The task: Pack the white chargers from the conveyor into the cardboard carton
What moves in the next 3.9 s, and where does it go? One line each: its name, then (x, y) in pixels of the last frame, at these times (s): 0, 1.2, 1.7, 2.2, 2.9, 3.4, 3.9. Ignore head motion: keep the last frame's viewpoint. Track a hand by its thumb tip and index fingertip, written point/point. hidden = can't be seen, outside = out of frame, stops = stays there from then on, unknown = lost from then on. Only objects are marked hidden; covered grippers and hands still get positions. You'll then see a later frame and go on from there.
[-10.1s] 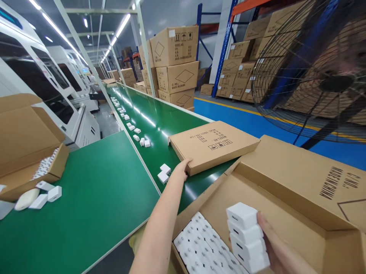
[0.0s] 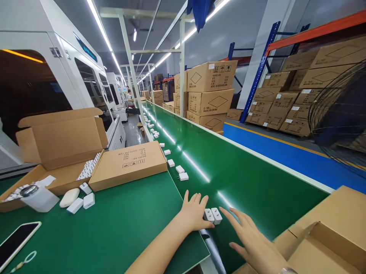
bunch of white chargers: (180, 170) (180, 170) (180, 170) (180, 170) (186, 198) (178, 190) (182, 194)
left hand: (213, 225)/(208, 197) (182, 201)/(188, 204) (182, 201)/(188, 204) (173, 194)/(181, 196) (173, 194)/(179, 195) stops

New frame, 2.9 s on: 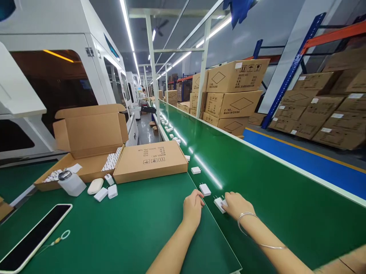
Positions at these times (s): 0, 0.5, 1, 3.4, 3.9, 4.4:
bunch of white chargers: (221, 204) (208, 194) (213, 199) hidden hidden hidden
left hand: (197, 197)/(204, 199) (198, 196)/(205, 199) (197, 195)/(204, 197) (220, 212)/(223, 219) (215, 208)/(219, 214) (209, 203)/(214, 209)
right hand: (221, 203)/(222, 199) (203, 185)/(205, 182) (202, 184)/(204, 182) unknown

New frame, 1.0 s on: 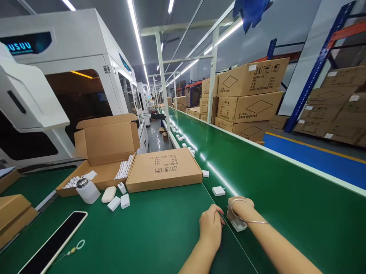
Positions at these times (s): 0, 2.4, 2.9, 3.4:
left hand: (215, 212)/(224, 214) (245, 236)/(250, 244) (238, 229)/(245, 238) (230, 222)/(237, 231)

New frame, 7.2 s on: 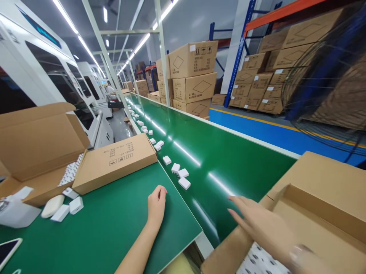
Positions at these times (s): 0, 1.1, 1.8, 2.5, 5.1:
bunch of white chargers: (182, 176) (179, 182) (176, 186) (186, 190) hidden
right hand: (233, 205)/(229, 198) (195, 181)/(187, 180) (180, 186)/(181, 183) (193, 191)/(191, 184) (266, 227)/(260, 223)

